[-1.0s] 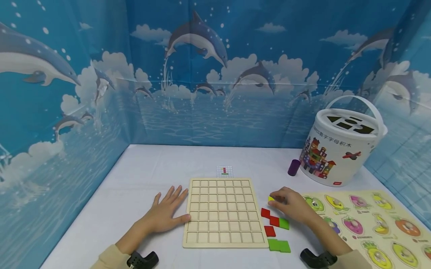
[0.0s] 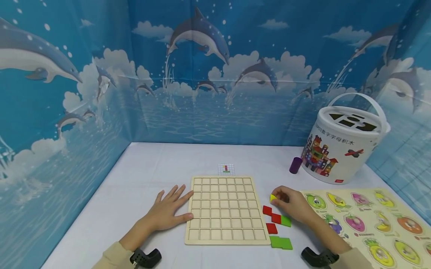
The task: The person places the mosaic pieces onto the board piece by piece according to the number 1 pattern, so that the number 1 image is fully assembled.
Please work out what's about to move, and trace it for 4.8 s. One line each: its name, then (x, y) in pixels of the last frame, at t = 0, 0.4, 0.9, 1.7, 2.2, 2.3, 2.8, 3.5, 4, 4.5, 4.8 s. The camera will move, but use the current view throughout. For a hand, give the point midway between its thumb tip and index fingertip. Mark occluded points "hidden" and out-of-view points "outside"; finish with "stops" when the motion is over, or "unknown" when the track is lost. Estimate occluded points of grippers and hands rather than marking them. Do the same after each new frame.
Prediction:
yellow mosaic piece: (273, 197) (272, 197) (267, 193) (251, 186) (238, 184) (236, 183) (222, 181) (215, 187) stops
right hand: (278, 199) (277, 196) (273, 193) (257, 185) (244, 182) (242, 182) (228, 180) (220, 186) stops

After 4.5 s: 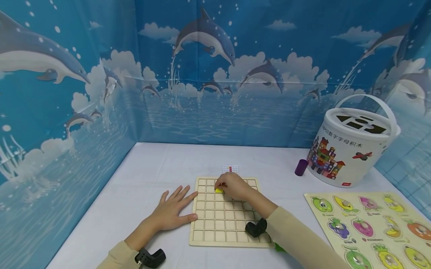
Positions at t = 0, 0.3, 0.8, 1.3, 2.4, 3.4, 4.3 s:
right hand: (224, 188) (224, 189) (233, 187) (249, 190) (275, 204) (275, 212) (277, 208)

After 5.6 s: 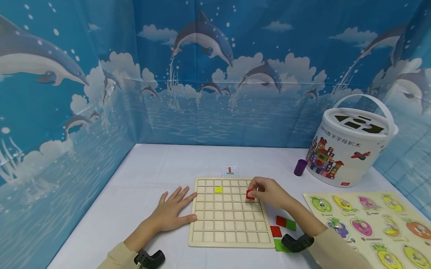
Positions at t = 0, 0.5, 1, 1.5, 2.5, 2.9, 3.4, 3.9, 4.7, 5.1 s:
red square mosaic tile: (251, 195) (239, 190) (231, 189) (227, 189) stops
right hand: (255, 193) (243, 188) (235, 187) (231, 187) (231, 188) (232, 187) (237, 185) (246, 189) (268, 202) (277, 209)

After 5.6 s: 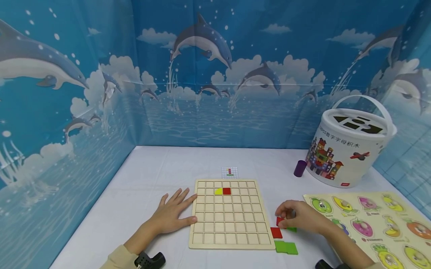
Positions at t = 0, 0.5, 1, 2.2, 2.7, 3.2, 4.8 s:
red square mosaic tile: (281, 222) (280, 222) (281, 220) (274, 213) (263, 208) (252, 201) (228, 198)
right hand: (283, 220) (284, 222) (283, 220) (277, 210) (267, 205) (256, 199) (233, 196)

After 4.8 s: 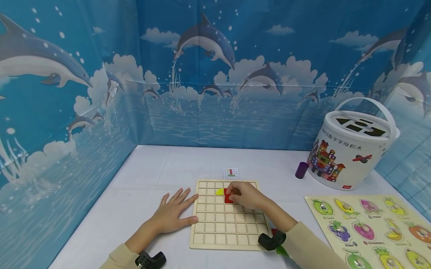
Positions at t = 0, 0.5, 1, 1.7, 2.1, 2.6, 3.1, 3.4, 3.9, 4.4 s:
right hand: (234, 196) (235, 197) (235, 198) (240, 199) (250, 202) (266, 210) (278, 221) (280, 225) (280, 230) (281, 233)

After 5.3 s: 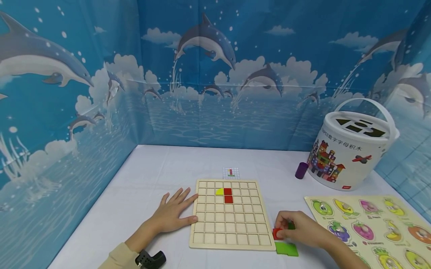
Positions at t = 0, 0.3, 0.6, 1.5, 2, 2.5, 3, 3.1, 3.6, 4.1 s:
red square mosaic tile: (278, 234) (278, 233) (277, 230) (259, 216) (248, 211) (236, 208) (229, 207) stops
right hand: (282, 232) (281, 230) (281, 228) (263, 212) (253, 208) (241, 206) (234, 205) stops

